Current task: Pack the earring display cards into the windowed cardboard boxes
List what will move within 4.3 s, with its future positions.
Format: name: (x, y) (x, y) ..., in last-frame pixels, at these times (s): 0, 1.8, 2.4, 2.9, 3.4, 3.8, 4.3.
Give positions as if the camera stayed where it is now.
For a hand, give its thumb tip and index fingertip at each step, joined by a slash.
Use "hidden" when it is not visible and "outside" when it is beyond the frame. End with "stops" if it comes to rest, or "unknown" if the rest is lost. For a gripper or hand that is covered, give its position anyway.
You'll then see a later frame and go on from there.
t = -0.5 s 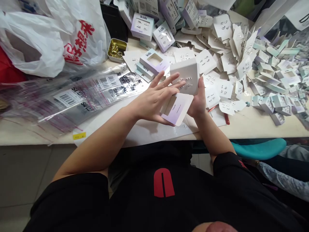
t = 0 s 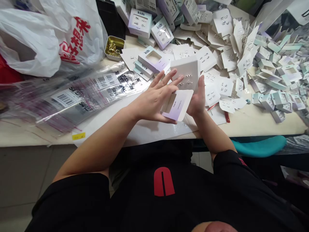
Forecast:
lavender and mint windowed box: (176, 105) hidden (152, 78) (154, 79) (154, 69) (154, 71) (163, 86)
white earring display card: (185, 75) (185, 82) (180, 83) (181, 84) (199, 75) (186, 79) (182, 87)
right hand: (196, 74)/(176, 73) (196, 76)/(168, 84) (191, 76)/(167, 84) (192, 74)/(168, 85) (213, 68)/(186, 73) (201, 73)/(178, 78) (189, 77)/(168, 85)

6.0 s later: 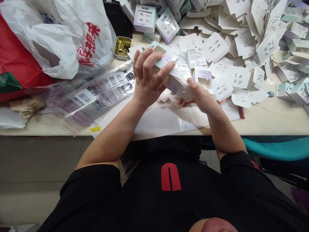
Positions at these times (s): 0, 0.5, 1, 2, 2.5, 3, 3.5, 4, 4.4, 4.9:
lavender and mint windowed box: (169, 76) (172, 78) (167, 71) (168, 85) (176, 84) (176, 84) (179, 84) (180, 84) (175, 81) (176, 80)
white earring display card: (183, 88) (184, 89) (187, 68) hidden hidden hidden hidden hidden hidden hidden
left hand: (170, 83)/(171, 70) (170, 83)/(173, 71) (173, 84)/(162, 50) (178, 109)/(175, 68) (168, 80)/(177, 57) (170, 87)/(179, 57) (173, 89)/(183, 62) (177, 87)/(182, 63) (163, 72)/(170, 55) (164, 77)/(168, 55)
right hand: (186, 73)/(177, 93) (187, 72)/(174, 91) (185, 80)/(187, 86) (174, 103)/(175, 63) (167, 99)/(176, 64) (167, 102)/(173, 72) (169, 100)/(175, 68) (171, 98)/(175, 59) (168, 98)/(174, 65) (168, 96)/(175, 68)

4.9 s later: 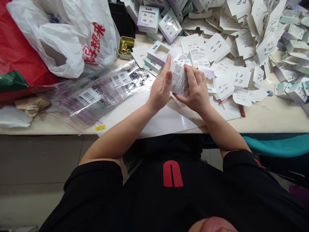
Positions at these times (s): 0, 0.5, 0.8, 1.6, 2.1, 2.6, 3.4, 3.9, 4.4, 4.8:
lavender and mint windowed box: (179, 79) (181, 76) (182, 77) (180, 79) (179, 74) (185, 84) outside hidden hidden hidden
lavender and mint windowed box: hidden hidden hidden hidden hidden hidden hidden hidden (165, 52) (152, 53)
left hand: (169, 76)/(172, 54) (174, 73)/(181, 57) (177, 78)/(179, 63) (185, 91)/(180, 60) (162, 59)/(175, 80) (179, 73)/(178, 84) (151, 51)/(161, 58) (156, 54)/(162, 55) (164, 84)/(158, 37) (158, 67)/(156, 43)
right hand: (171, 95)/(178, 67) (176, 92)/(184, 62) (178, 93)/(181, 63) (176, 93)/(181, 64) (187, 81)/(184, 83) (198, 67)/(191, 84) outside/(177, 3) (187, 53)/(202, 40) (164, 76)/(182, 1) (206, 55)/(226, 33)

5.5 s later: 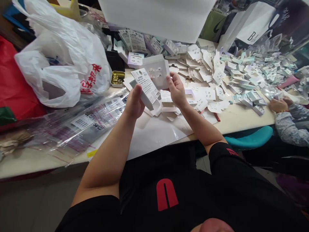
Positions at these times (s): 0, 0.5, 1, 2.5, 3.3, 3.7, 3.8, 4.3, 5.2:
lavender and mint windowed box: (144, 88) (138, 85) (144, 87) (149, 93) (151, 98) (156, 99) (158, 98) (163, 95) (147, 81)
white earring display card: (156, 72) (159, 76) (163, 81) (165, 87) (166, 91) (169, 96) (169, 94) (171, 92) (173, 89)
left hand: (132, 88)/(151, 85) (119, 81)/(147, 79) (127, 84)/(152, 84) (142, 87)/(158, 84) (154, 100)/(160, 86) (161, 106)/(165, 91) (164, 108)/(166, 89) (170, 111)/(165, 96) (158, 96)/(142, 69)
right hand: (167, 75)/(163, 76) (169, 83)/(167, 89) (165, 89)/(164, 79) (171, 85)/(167, 89) (179, 80)/(158, 90) (176, 83)/(160, 89) (174, 84)/(161, 88) (173, 83)/(160, 90) (181, 79)/(165, 84)

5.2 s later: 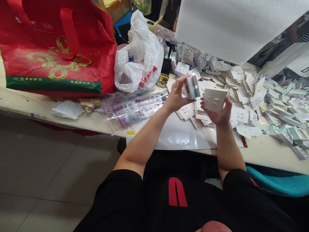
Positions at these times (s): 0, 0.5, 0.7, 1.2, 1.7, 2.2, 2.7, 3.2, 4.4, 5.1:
lavender and mint windowed box: (192, 88) (195, 97) (185, 90) (183, 91) (187, 94) (190, 97) (186, 95) (191, 101) (192, 103) (201, 101)
white earring display card: (214, 101) (217, 101) (213, 104) (210, 103) (196, 103) hidden hidden hidden hidden hidden
left hand: (197, 102)/(191, 77) (196, 109)/(195, 87) (191, 90)/(185, 81) (175, 76)/(185, 86) (180, 78)/(190, 90) (186, 84)/(188, 89) (183, 79)/(190, 88) (189, 85)/(199, 96) unknown
right hand: (225, 94)/(206, 94) (236, 93)/(208, 93) (233, 95)/(203, 96) (223, 98)/(199, 97) (197, 104)/(193, 103) (196, 105)/(193, 101) (197, 110)/(193, 99) (193, 108)/(193, 102) (196, 107)/(195, 100) (212, 100)/(208, 103)

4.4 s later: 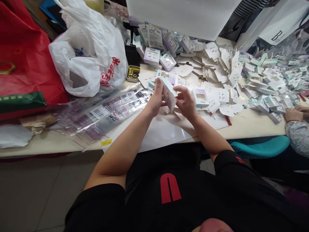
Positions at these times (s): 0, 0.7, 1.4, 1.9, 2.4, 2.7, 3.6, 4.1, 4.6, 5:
lavender and mint windowed box: (168, 94) (177, 90) (180, 90) (175, 87) (176, 94) (177, 94) (173, 94) (173, 95) (172, 87) (172, 45)
right hand: (173, 98)/(172, 91) (187, 87)/(186, 90) (182, 89)/(185, 85) (199, 86)/(185, 75) (182, 88)/(172, 83) (175, 92)/(170, 81) (176, 92)/(171, 79) (170, 98)/(166, 82) (175, 85)/(174, 90) (180, 44)/(173, 47)

